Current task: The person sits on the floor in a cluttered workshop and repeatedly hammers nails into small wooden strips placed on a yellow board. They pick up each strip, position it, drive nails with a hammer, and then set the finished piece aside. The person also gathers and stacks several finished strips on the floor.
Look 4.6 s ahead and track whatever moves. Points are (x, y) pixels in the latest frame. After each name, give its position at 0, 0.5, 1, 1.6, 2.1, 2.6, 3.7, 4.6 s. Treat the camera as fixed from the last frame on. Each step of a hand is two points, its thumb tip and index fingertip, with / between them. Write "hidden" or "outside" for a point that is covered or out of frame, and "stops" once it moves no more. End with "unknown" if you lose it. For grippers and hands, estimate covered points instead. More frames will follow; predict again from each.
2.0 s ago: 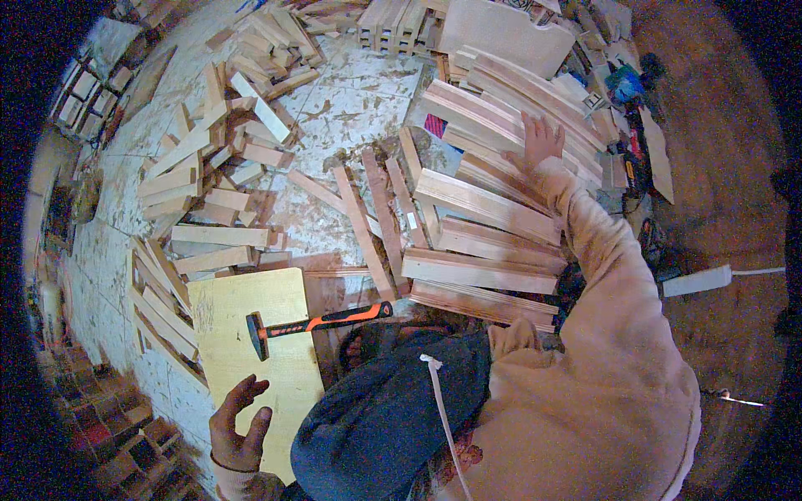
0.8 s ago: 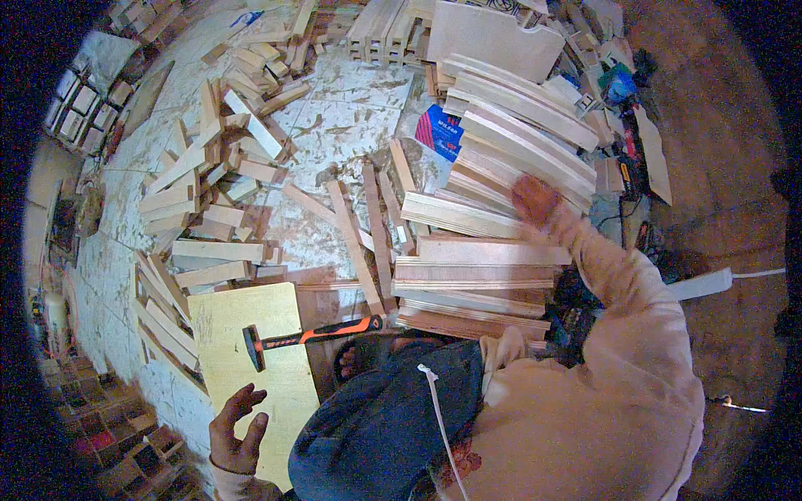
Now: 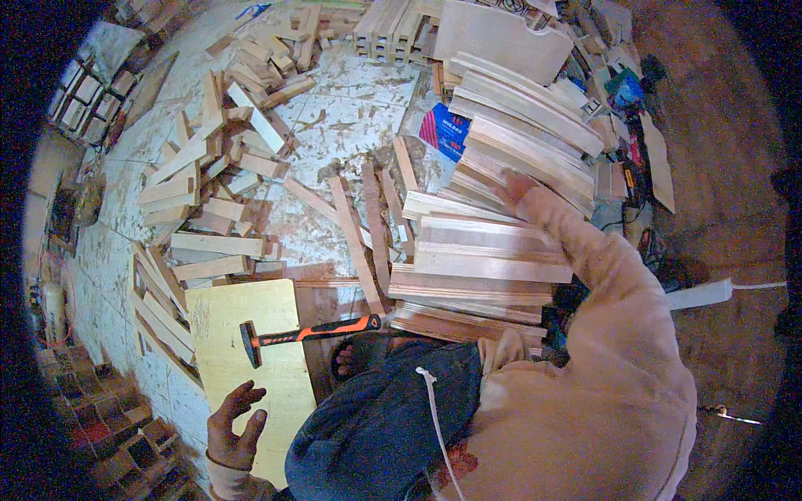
stack of curved wooden strips: hidden (504, 192) (507, 195) (484, 209) stops
left hand: (264, 414)/(251, 384) (267, 416)/(254, 386) (269, 413)/(255, 384) (269, 397)/(263, 376) (268, 381)/(264, 359) (269, 374)/(271, 363) (268, 378)/(263, 357) (270, 384)/(262, 363)
right hand: (491, 191)/(502, 176) (490, 204)/(508, 171) (488, 220)/(500, 186) (496, 196)/(496, 187) (475, 189)/(476, 190) (482, 207)/(478, 203) (466, 178)/(464, 175) (521, 178)/(520, 145)

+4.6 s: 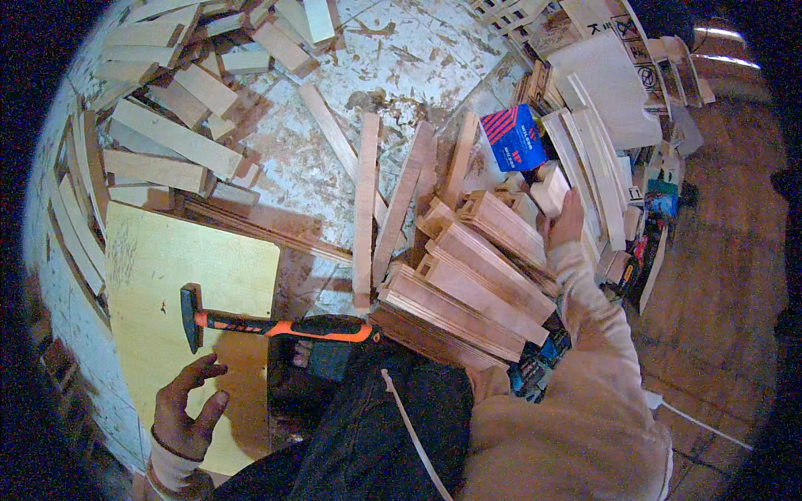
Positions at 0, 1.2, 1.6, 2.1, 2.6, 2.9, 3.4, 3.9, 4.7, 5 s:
thin curved wooden strip, darker: (401, 203) (401, 203) (401, 203) (401, 203) (401, 203) (401, 203) (401, 203) (401, 203) (166, 323) (175, 393)
stack of curved wooden strips: (549, 192) (549, 295) stops
stack of curved wooden strips: (574, 169) (552, 154) (547, 164) (547, 194) (547, 194) (547, 194) (547, 194) hidden hidden hidden
stack of curved wooden strips: (601, 175) (601, 175) (601, 175) (587, 191) (542, 249) stops
stack of curved wooden strips: hidden hidden hidden hidden (602, 181) (594, 199) (600, 198) (600, 198) hidden hidden
stack of curved wooden strips: (601, 138) (601, 138) (601, 138) (601, 138) (601, 138) (601, 138) (566, 140) (542, 188) stops
left hand: (227, 397)/(211, 357) (233, 404)/(217, 362) (222, 413)/(207, 374) (225, 414)/(212, 377) (227, 414)/(211, 377) (231, 415)/(212, 377) (232, 446)/(209, 407) (229, 468)/(196, 426) (184, 472)/(160, 372) (152, 421)/(166, 394)
right hand: (548, 218)/(567, 192) (543, 199)/(554, 183) (543, 178)/(561, 162) (563, 206)/(580, 193) (568, 182)/(578, 181) (568, 194)/(579, 188) (575, 191)/(597, 176) (454, 185)/(461, 174) (193, 401)/(158, 353) (358, 197)/(388, 177)

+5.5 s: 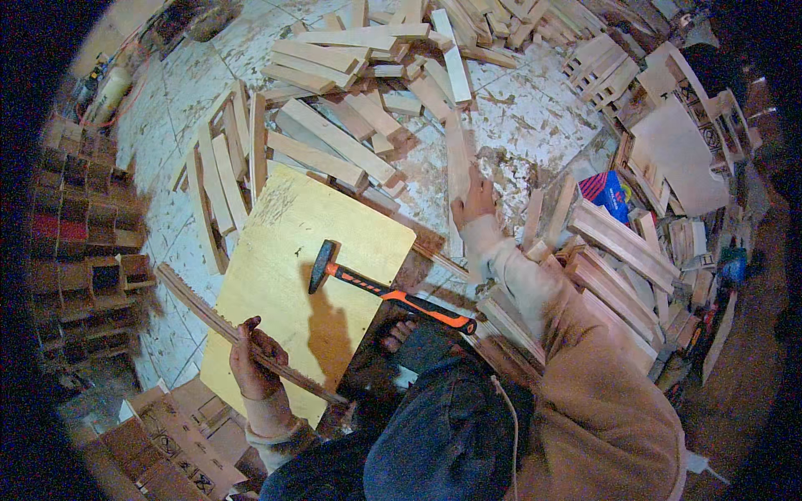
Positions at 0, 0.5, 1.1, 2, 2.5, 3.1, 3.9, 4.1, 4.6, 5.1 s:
long pale wooden strip: (461, 175) (403, 211) (469, 139) (426, 199) stops
long pale wooden strip: (439, 259) (442, 192) (444, 120) (473, 213) (477, 207) (528, 217) (498, 175) (446, 185) (455, 204) (447, 204)
left hand: (238, 324)/(259, 319) (244, 328)/(262, 323) (250, 328)/(267, 323) (248, 330)/(263, 325) (247, 330)/(264, 325) (253, 329)/(268, 325) (256, 330)/(271, 325) stops
right hand: (456, 203)/(475, 176) (424, 239)/(431, 227) (463, 186)/(478, 171) (452, 212)/(471, 208) (465, 200)/(480, 195) (517, 208)/(540, 199) (487, 196)/(503, 177) (442, 203)/(463, 182) (449, 206)/(466, 181) (441, 211)/(452, 190)

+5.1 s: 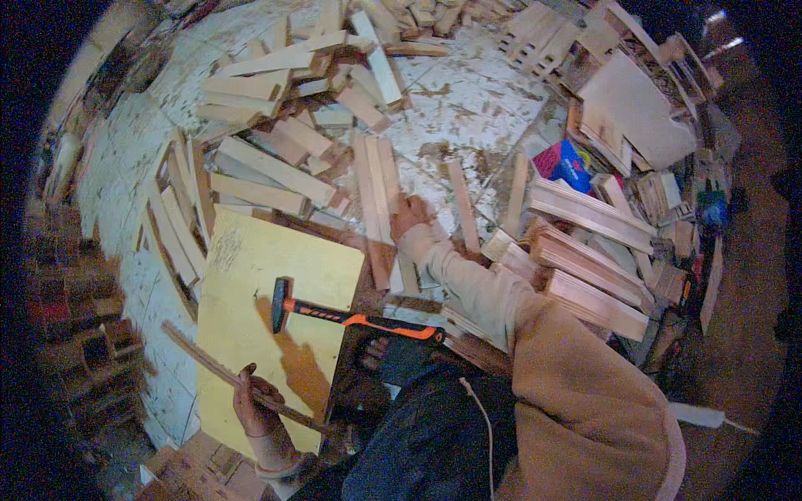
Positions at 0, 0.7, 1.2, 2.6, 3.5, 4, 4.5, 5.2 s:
long pale wooden strip: (399, 210) (396, 192) (397, 194) (394, 199) (404, 222) stops
stack of curved wooden strips: hidden hidden hidden hidden hidden (622, 215) (622, 215) (602, 171)
stack of curved wooden strips: (593, 214) (593, 214) (593, 214) (593, 214) (573, 206) (622, 198) (643, 158) (671, 161)
right hand: (395, 218)/(402, 194) (369, 228)/(376, 198) (370, 235)/(368, 206) (370, 234)/(370, 207) (595, 227)/(610, 190) (625, 239)/(651, 218) (628, 199)/(652, 186) (621, 194)/(629, 176)

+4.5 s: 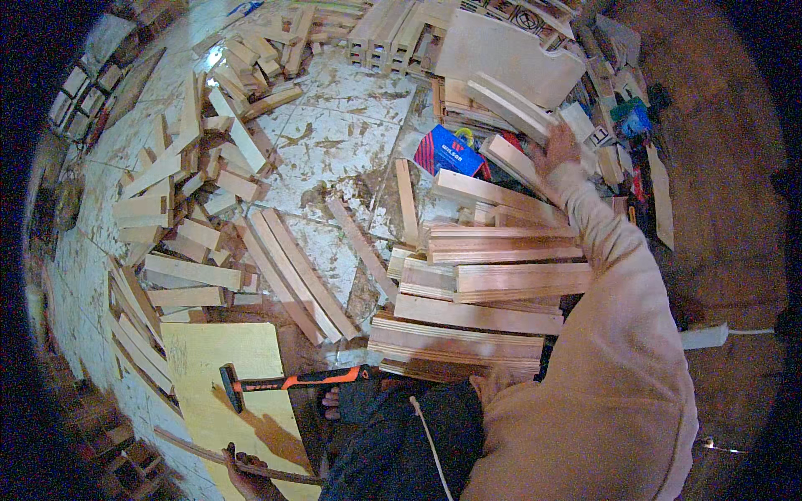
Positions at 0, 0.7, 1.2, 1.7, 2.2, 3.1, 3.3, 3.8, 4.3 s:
stack of curved wooden strips: (497, 198) (497, 198) (464, 148) (518, 107) (518, 107) hidden hidden hidden hidden
stack of curved wooden strips: (504, 243) (504, 243) (504, 243) (504, 243) (504, 243) (494, 247) (495, 245) (542, 82) (560, 80)
stack of curved wooden strips: (523, 169) (485, 140) (507, 153) stops
stack of curved wooden strips: hidden (524, 217) (506, 210) (490, 204) (503, 110) (515, 111) stops
right hand: (531, 153)/(552, 128) (518, 152)/(520, 131) (498, 172)/(502, 148) (514, 217)/(519, 203) (543, 135)/(559, 105) (495, 259)/(494, 226) (500, 245)/(499, 227) (566, 102)/(568, 90) (489, 254)/(496, 232)

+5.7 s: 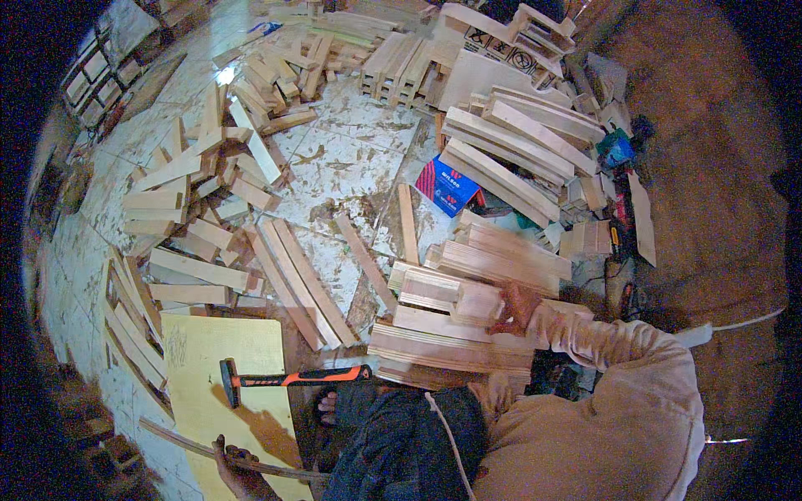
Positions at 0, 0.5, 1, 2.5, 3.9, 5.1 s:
stack of curved wooden strips: (514, 308) (551, 100) (539, 131) stops
stack of curved wooden strips: (514, 243) (514, 243) (499, 245) (522, 138) (535, 168) (535, 168)
stack of curved wooden strips: hidden hidden (471, 223) (471, 223) (501, 239) (507, 238)
right hand: (491, 331)/(500, 287) (551, 131)/(558, 109) (501, 261)/(514, 235) (539, 173)/(535, 146) (482, 253)/(484, 238) (485, 315)/(487, 280)

